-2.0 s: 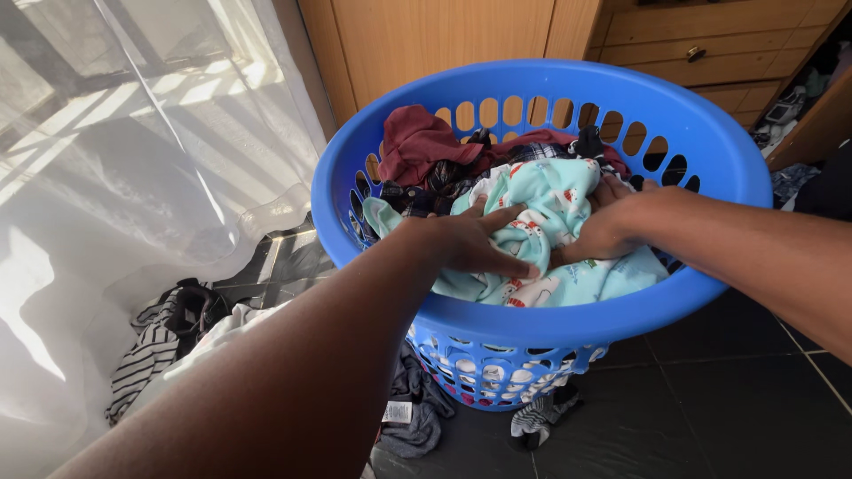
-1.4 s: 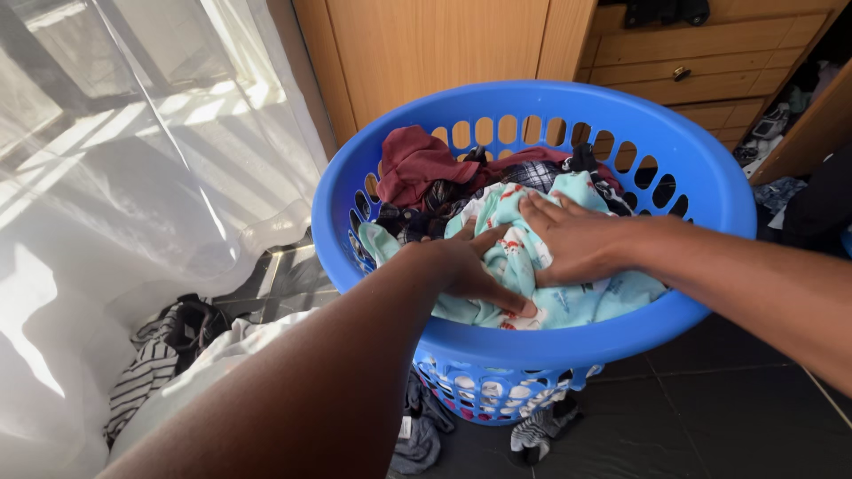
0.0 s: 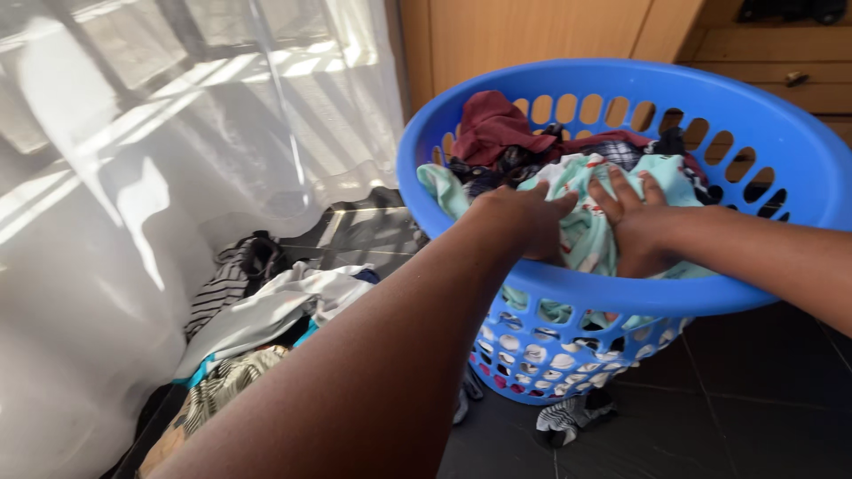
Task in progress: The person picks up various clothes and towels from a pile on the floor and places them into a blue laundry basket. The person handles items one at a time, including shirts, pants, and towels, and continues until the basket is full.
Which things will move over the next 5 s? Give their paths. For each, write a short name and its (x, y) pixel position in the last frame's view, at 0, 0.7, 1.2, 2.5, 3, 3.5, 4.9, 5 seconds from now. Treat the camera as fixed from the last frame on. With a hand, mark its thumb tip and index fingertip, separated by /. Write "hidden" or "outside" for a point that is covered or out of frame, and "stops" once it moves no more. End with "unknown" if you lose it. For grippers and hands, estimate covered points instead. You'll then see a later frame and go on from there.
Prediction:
mint snowman-print garment: (592, 213) (513, 270) stops
left hand: (565, 281)/(576, 191) (417, 320)/(399, 253) outside outside outside outside outside outside
right hand: (612, 313)/(590, 184) (402, 320)/(379, 269) outside outside outside outside outside outside

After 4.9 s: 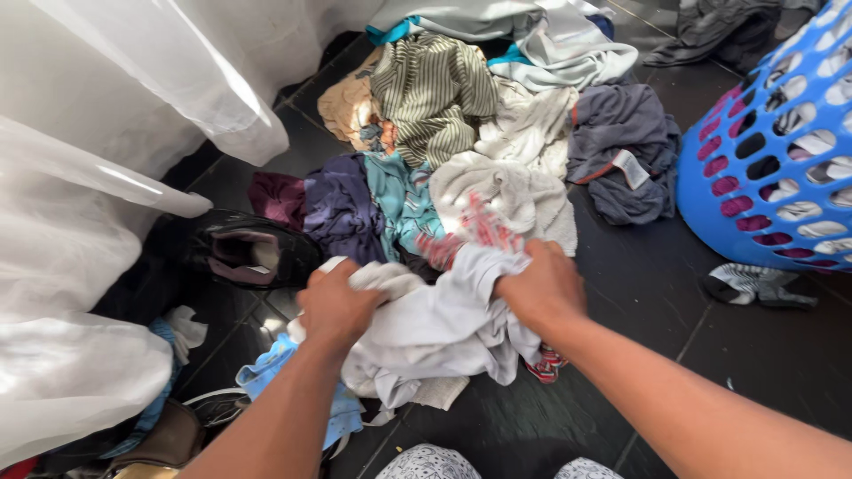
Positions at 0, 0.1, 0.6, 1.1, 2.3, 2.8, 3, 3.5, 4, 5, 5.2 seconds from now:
bundle of white towel and clothes: (439, 313) (449, 301) (469, 295) (456, 286) (441, 279) (489, 296) (541, 286) outside outside outside outside
left hand: (384, 295)/(356, 272) (405, 274)/(383, 260) (471, 235)/(489, 224) (371, 310)/(317, 259) (374, 300)/(370, 292) (438, 263)/(391, 244) (466, 219)/(464, 216) (721, 221)/(682, 199) outside outside outside
right hand: (490, 272)/(526, 245) (505, 256)/(548, 235) (450, 291)/(483, 199) (475, 261)/(512, 219) (463, 266)/(512, 206) (521, 258)/(498, 256) (600, 243)/(546, 232) outside/(774, 201) outside outside outside

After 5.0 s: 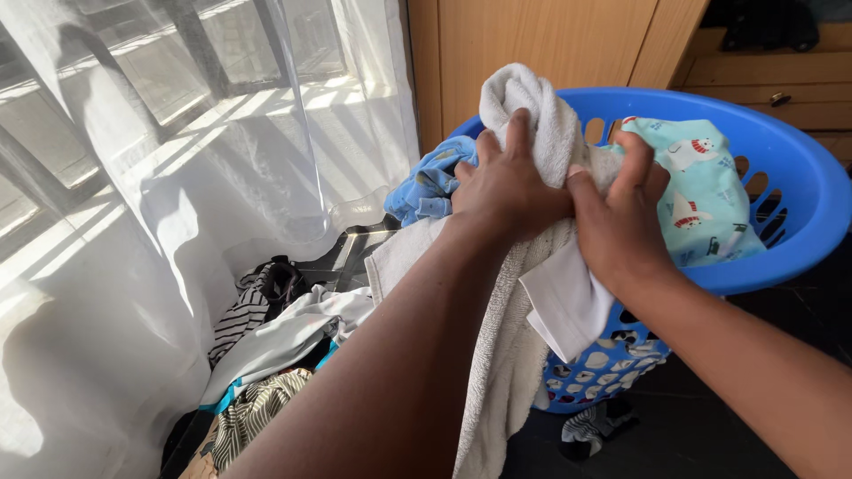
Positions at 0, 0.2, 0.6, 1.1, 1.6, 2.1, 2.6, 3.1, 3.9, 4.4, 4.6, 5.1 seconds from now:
bundle of white towel and clothes: (532, 220) (538, 232) (531, 226) (571, 179) (566, 206) (579, 159) (566, 182) (559, 176) (545, 177) (527, 183) (539, 191) (554, 201)
left hand: (591, 190)/(518, 108) (584, 203)/(514, 126) (591, 197)/(551, 125) (611, 184)/(547, 103) (584, 253)/(511, 167) (545, 161)/(584, 96) (558, 231)/(545, 162) (537, 232)/(481, 152) (497, 178)/(423, 188) (505, 139)/(477, 139) (494, 131)/(500, 170) (584, 260)/(497, 207)
right hand: (576, 173)/(623, 134) (533, 260)/(564, 149) (525, 260)/(558, 166) (589, 184)/(639, 131) (584, 199)/(664, 139) (563, 210)/(658, 135) (547, 255)/(582, 178) (542, 234)/(568, 174) (531, 224)/(557, 163) (491, 216)/(523, 138) (477, 284)/(508, 179) (583, 216)/(591, 175)

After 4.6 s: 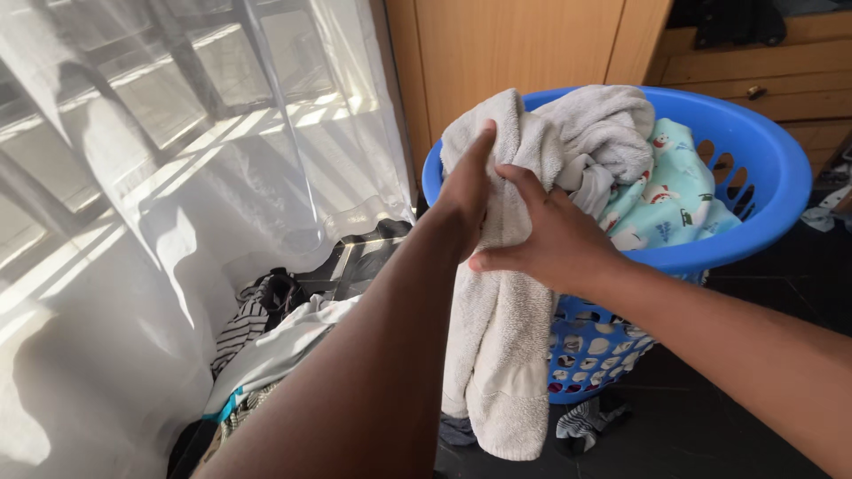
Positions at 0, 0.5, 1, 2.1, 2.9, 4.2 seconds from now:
bundle of white towel and clothes: (532, 180) (548, 192) (609, 213) (560, 171) (565, 184) (536, 175)
left hand: (487, 123)/(495, 162) (576, 242)/(492, 195) (588, 217)/(613, 163) (637, 206)/(581, 160) (533, 245)/(544, 143) (468, 295)/(490, 219)
right hand: (474, 269)/(502, 168) (576, 202)/(582, 162) (696, 204)/(692, 165) (591, 191)/(596, 191) (584, 214)/(628, 226) (575, 277)/(540, 172)

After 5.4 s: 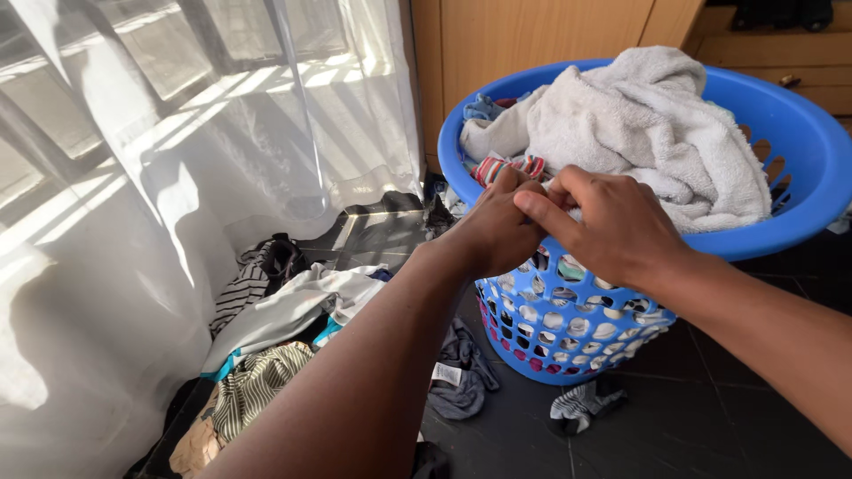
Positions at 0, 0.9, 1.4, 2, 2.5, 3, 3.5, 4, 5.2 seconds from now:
bundle of teal, black and purple clothes: hidden outside outside outside outside outside outside outside (374, 463)
left hand: (550, 228)/(558, 211) (394, 392)/(378, 332) outside outside outside outside outside outside outside
right hand: (520, 203)/(551, 206) (397, 388)/(368, 343) outside/(309, 453) outside outside outside outside outside/(303, 462) (353, 450)/(382, 411)

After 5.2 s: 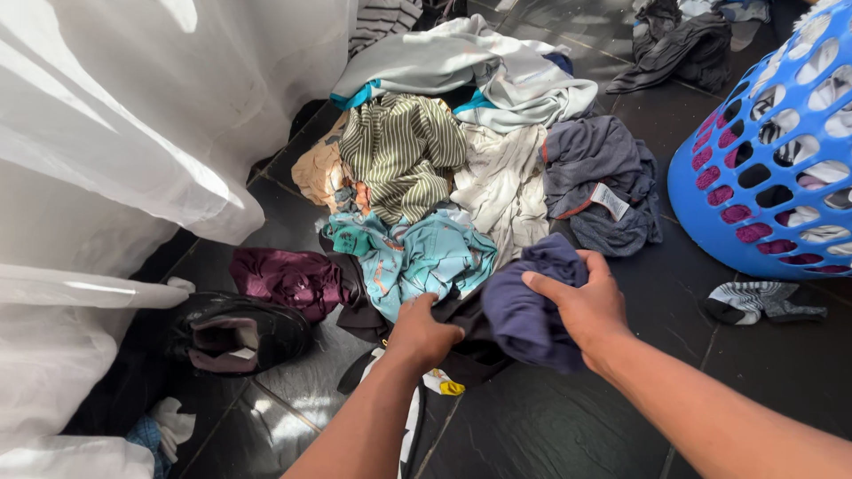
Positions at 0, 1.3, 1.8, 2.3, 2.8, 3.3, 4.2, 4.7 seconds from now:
bundle of teal, black and purple clothes: (473, 293) (417, 256) (454, 272) (455, 293) (464, 285) (472, 281) (510, 314) (543, 319)
left hand: (460, 335)/(431, 295) (469, 270)/(464, 255) (414, 263)/(354, 224) (454, 272)/(459, 277) (476, 269)/(479, 269) (400, 254)/(350, 235) (507, 279)/(512, 286) (527, 252)/(538, 266)
right hand: (530, 279)/(565, 261) (445, 333)/(463, 235) (506, 304)/(519, 271) (451, 350)/(445, 297) (479, 333)/(468, 234) (491, 311)/(494, 280) (535, 345)/(532, 275) (562, 329)/(546, 303)

